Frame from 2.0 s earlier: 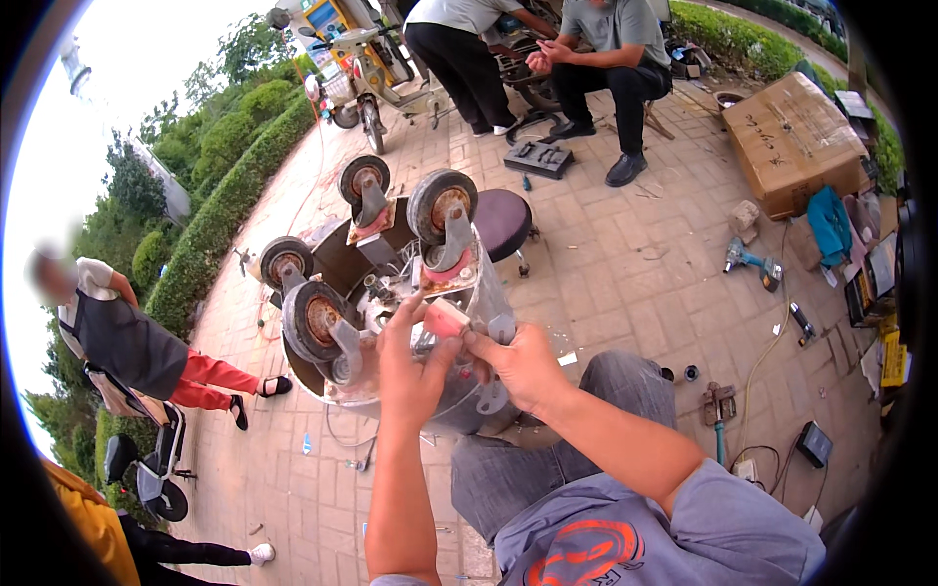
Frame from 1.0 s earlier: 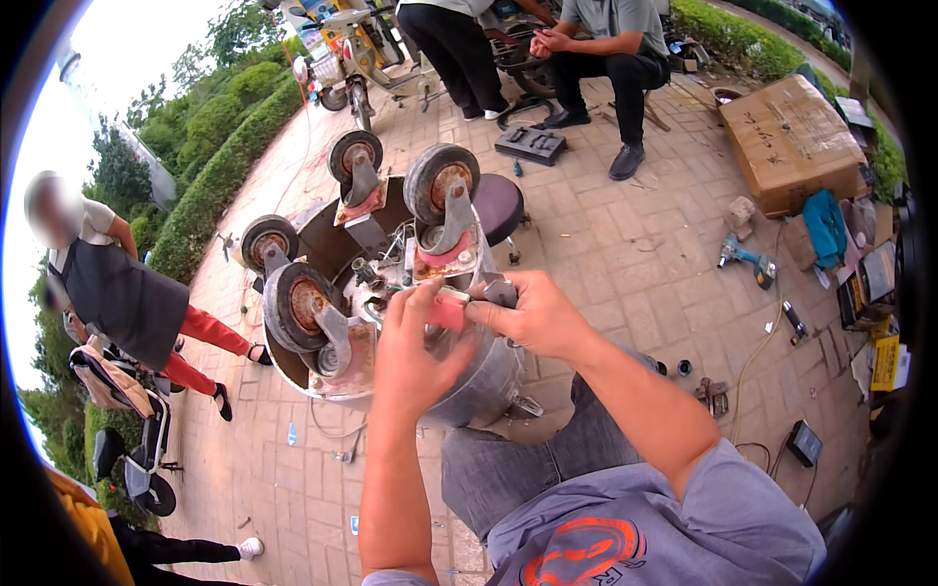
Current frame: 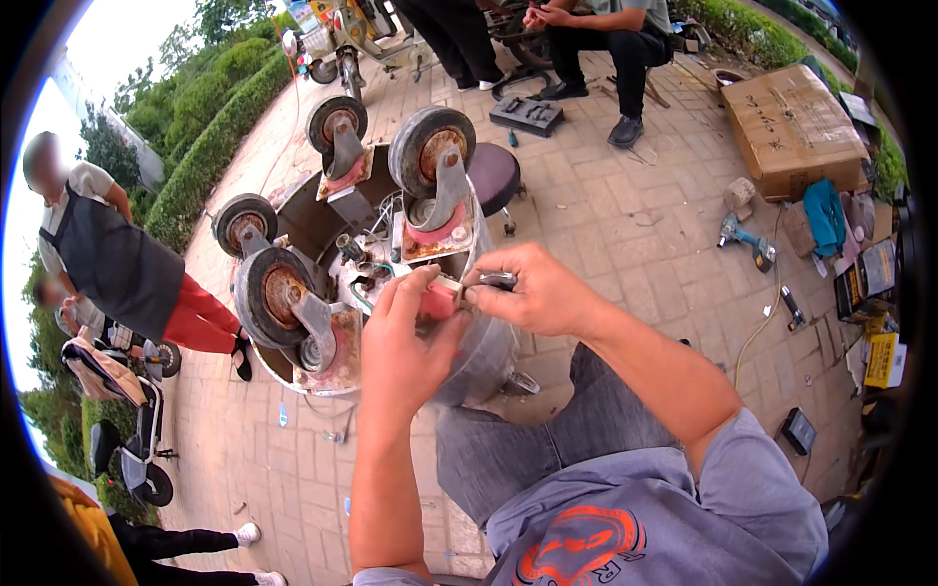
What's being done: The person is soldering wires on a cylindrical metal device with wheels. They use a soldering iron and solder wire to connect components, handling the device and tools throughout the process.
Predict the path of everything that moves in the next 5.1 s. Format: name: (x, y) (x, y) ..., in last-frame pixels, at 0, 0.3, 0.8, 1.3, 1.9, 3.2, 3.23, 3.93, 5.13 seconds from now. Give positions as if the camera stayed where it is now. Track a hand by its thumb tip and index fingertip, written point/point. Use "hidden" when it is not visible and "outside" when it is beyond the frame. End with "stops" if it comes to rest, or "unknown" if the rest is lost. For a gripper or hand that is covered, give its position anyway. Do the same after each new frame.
gray metal utility knife: (495, 278) (515, 270) (525, 306) (482, 302) (476, 293) (484, 295) (479, 295) (501, 279) (463, 282)
left hand: (464, 322)/(435, 268) (460, 321)/(426, 262) (460, 308)/(420, 266) (451, 302)/(413, 278) stops
right hand: (473, 295)/(464, 291) (483, 283)/(478, 282) (518, 319)/(511, 301) (480, 319)/(473, 289) (474, 310)/(468, 284) (482, 310)/(476, 286) (480, 309)/(474, 286) (485, 304)/(480, 279) (475, 295)/(487, 290)

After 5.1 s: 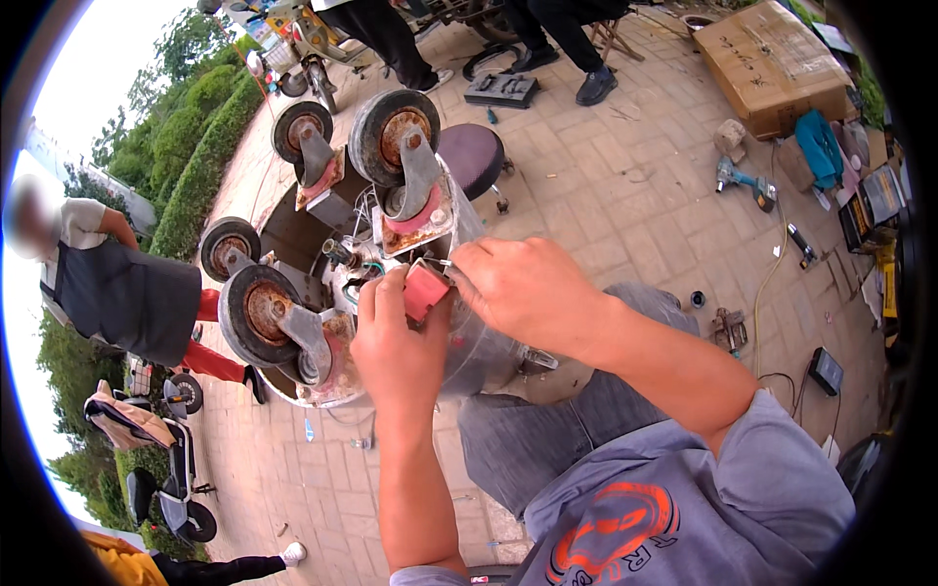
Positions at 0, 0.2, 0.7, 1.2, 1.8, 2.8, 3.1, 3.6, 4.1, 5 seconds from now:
small red and white switch block: (425, 289) (426, 284) (423, 286) (425, 289) (406, 291) (359, 311) (354, 308) (386, 301) (381, 321) (438, 319)
gray metal utility knife: (446, 267) (477, 224) (444, 260) (458, 246) (709, 283) (695, 442) stops
soldering iron with teal handle: (728, 335) (728, 335) (728, 335) (728, 335) hidden (729, 368) (739, 384) (690, 337) (683, 328) (690, 331)
left hand: (439, 296)/(403, 268) (437, 295)/(403, 269) (437, 296)/(402, 268) (439, 298)/(404, 271) (420, 300)/(379, 260) (348, 328)/(326, 310) (340, 326)/(312, 314) (367, 312)/(335, 287) (357, 334)/(324, 299) (424, 360)/(393, 294)
right hand: (466, 278)/(477, 271) (481, 251)/(490, 243) (479, 275)/(483, 263) (472, 265)/(483, 258) (695, 284)/(694, 294) (727, 363)/(724, 370) (739, 374)/(735, 381) (691, 343)/(699, 337) (689, 332)/(692, 327) (690, 336)/(698, 327)

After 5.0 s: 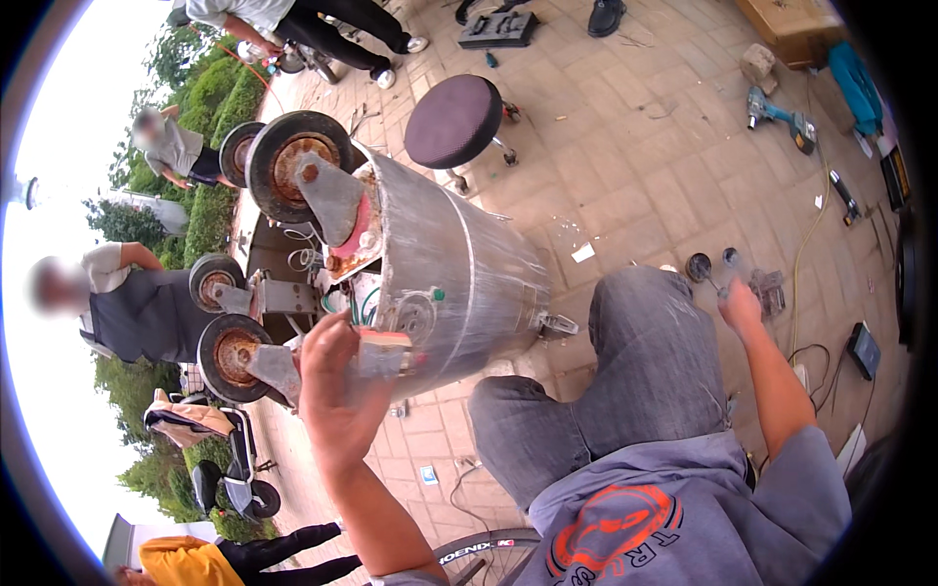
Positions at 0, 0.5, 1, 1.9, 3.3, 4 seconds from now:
small red and white switch block: (383, 353) (398, 348) (408, 347) stops
soldering iron with teal handle: (724, 293) (728, 294) (720, 285) (717, 317) (728, 290) (733, 275)
white spool of solder wire: (668, 270) (668, 270) (668, 270) (668, 270) (503, 378) (492, 420)
left hand: (387, 383)/(341, 328) (403, 370)/(367, 309) (393, 382)/(349, 325) (603, 357)/(600, 346) (482, 384)/(484, 357) (488, 436)/(466, 395)
right hand: (723, 299)/(734, 289) (730, 299)/(739, 291) (728, 290)/(731, 284) (706, 322)/(710, 325) (720, 289)/(726, 284) (722, 272)/(727, 266)

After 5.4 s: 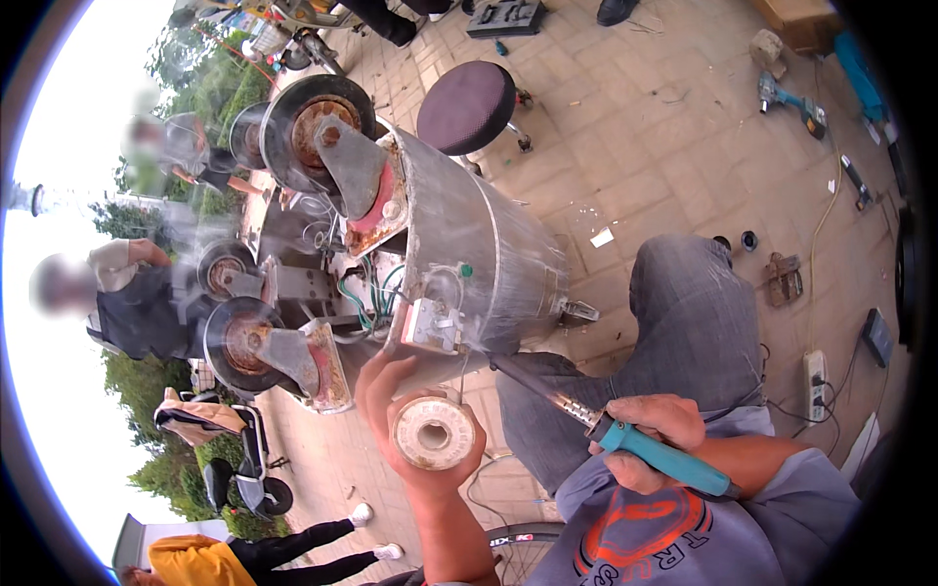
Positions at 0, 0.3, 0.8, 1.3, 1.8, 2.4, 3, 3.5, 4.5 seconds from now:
small red and white switch block: (434, 325) (434, 325) (434, 325) (434, 325) (434, 325) (434, 325) (437, 322) (455, 305) (418, 321)
soldering iron with teal handle: (613, 432) (614, 440) (584, 454) (582, 453) (578, 454) (603, 433) (628, 417) (671, 425) (668, 462)
white spool of solder wire: (434, 434) (427, 429) (423, 431) (422, 427) (419, 427) (402, 430) (419, 400) (416, 378) (386, 379)
left hand: (468, 405)/(433, 400) (465, 404)/(431, 388) (453, 406)/(428, 393) (456, 404)/(414, 371) (452, 400)/(414, 373) (453, 405)/(412, 387) (472, 385)/(433, 348) (473, 376)/(428, 321) (438, 394)/(416, 328)
right hand: (602, 457)/(612, 405) (596, 462)/(616, 416) (574, 465)/(578, 432) (571, 466)/(574, 430) (568, 466)/(571, 429) (593, 460)/(603, 402) (621, 448)/(631, 382) (654, 453)/(670, 390) (668, 466)/(658, 460)

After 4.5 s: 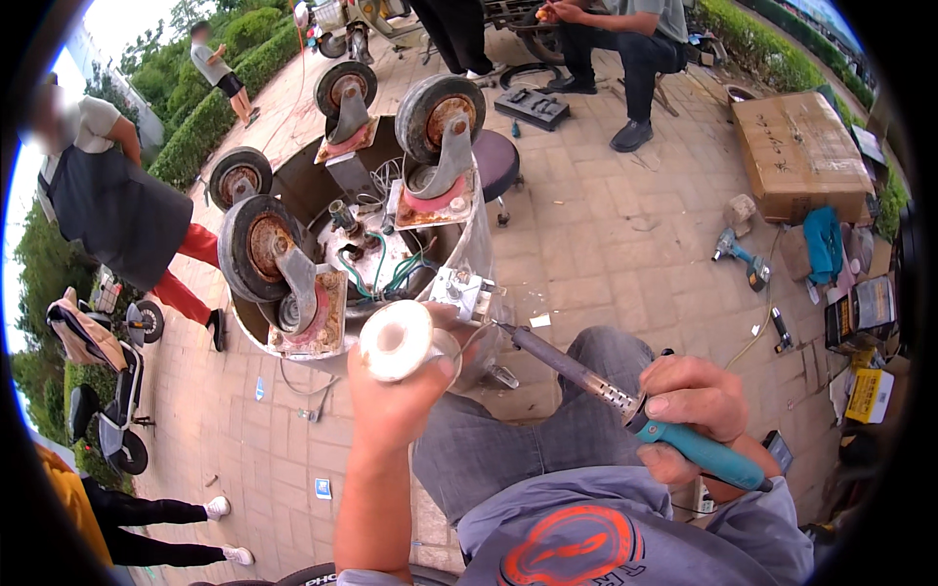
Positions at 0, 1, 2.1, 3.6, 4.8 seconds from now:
soldering iron with teal handle: (645, 425) (632, 433) (622, 436) (611, 444) (626, 444)
white spool of solder wire: (400, 341) (401, 335) (394, 327) (387, 327) (380, 335)
left hand: (451, 364)/(438, 308) (451, 360)/(442, 305) (439, 360)/(445, 301) (433, 356)/(443, 302) (425, 363)/(431, 309)
right hand: (635, 443)/(650, 405) (619, 449)/(626, 424) (611, 453)/(615, 437) (602, 450)/(601, 445) (610, 457)/(619, 443)

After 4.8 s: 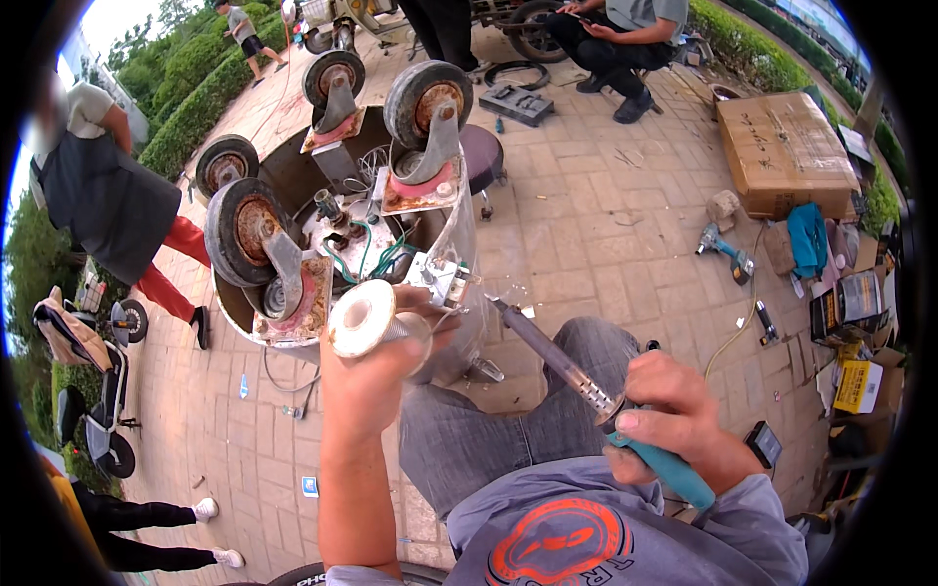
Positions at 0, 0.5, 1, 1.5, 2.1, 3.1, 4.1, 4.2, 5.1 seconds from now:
small red and white switch block: (438, 280) (418, 305) (409, 311) (415, 307) (424, 307) (418, 306) (453, 280) (464, 276) (450, 292)
soldering iron with teal handle: (619, 426) (576, 409) (582, 399) (523, 332) (456, 350) (637, 330) (495, 273) (492, 264) (490, 254)
white spool of solder wire: (366, 319) (361, 343) (357, 343) (362, 342) (370, 331) (367, 331) (369, 317) (371, 316) (361, 345)
left hand: (413, 347)/(418, 293) (410, 358)/(394, 312) (406, 358)/(385, 314) (381, 354)/(383, 311) (408, 346)/(402, 304) (405, 340)/(399, 313) (395, 322)/(402, 293) (397, 317)/(406, 286) (391, 347)/(390, 327)
right hand: (603, 441)/(612, 423) (563, 428)/(581, 395) (562, 420)/(590, 377) (481, 381)/(498, 338) (458, 370)/(425, 365) (598, 368)/(640, 320) (477, 300)/(487, 263) (474, 298)/(489, 255) (467, 286)/(481, 244)

